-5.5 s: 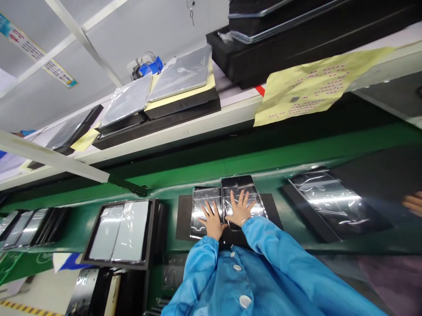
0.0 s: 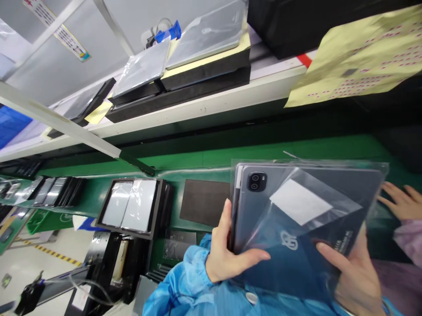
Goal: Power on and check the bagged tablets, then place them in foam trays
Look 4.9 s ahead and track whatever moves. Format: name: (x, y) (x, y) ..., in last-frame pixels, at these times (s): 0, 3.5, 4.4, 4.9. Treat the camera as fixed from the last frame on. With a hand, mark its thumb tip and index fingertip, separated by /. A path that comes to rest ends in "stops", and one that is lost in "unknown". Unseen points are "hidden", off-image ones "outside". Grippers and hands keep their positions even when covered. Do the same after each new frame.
tablet in clear plastic bag: hidden (303, 276) (267, 211) (303, 182)
tablet in clear plastic bag: (300, 228) (295, 291) (263, 232) (287, 212)
left hand: (266, 258)/(226, 197) (254, 268)/(278, 284) (244, 224)/(275, 214) (211, 195)/(219, 180)

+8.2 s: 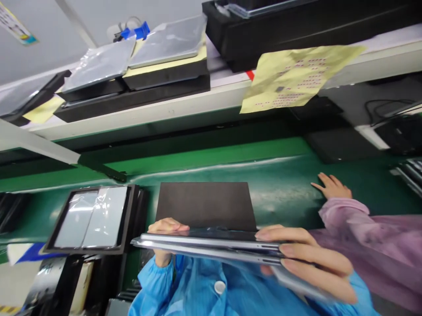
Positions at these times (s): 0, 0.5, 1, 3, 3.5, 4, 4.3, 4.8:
tablet in clear plastic bag: (214, 239) (216, 237) (216, 237) (227, 234) (223, 235) (230, 217) (211, 210) (210, 209)
left hand: (176, 233)/(178, 230) (179, 243)/(178, 228) (181, 249)/(180, 227) (170, 226)/(174, 225) (171, 240)/(177, 232) (186, 193)/(186, 189) (187, 191)/(196, 192) (192, 207)/(184, 195)

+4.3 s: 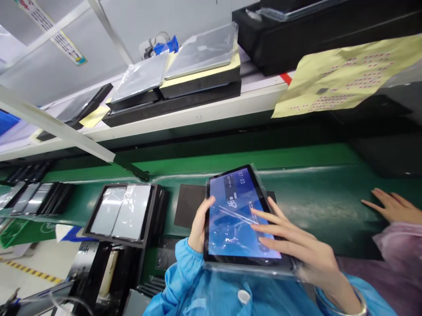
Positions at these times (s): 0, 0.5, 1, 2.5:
tablet in clear plastic bag: (239, 217) (238, 215) (244, 224) (202, 204)
left hand: (213, 194)/(220, 196) (218, 210)/(209, 198) (219, 216)/(209, 199) (196, 195)/(191, 189)
right hand: (271, 252)/(260, 244) (296, 229)/(281, 192) (287, 246)/(300, 201) (269, 211)/(268, 199)

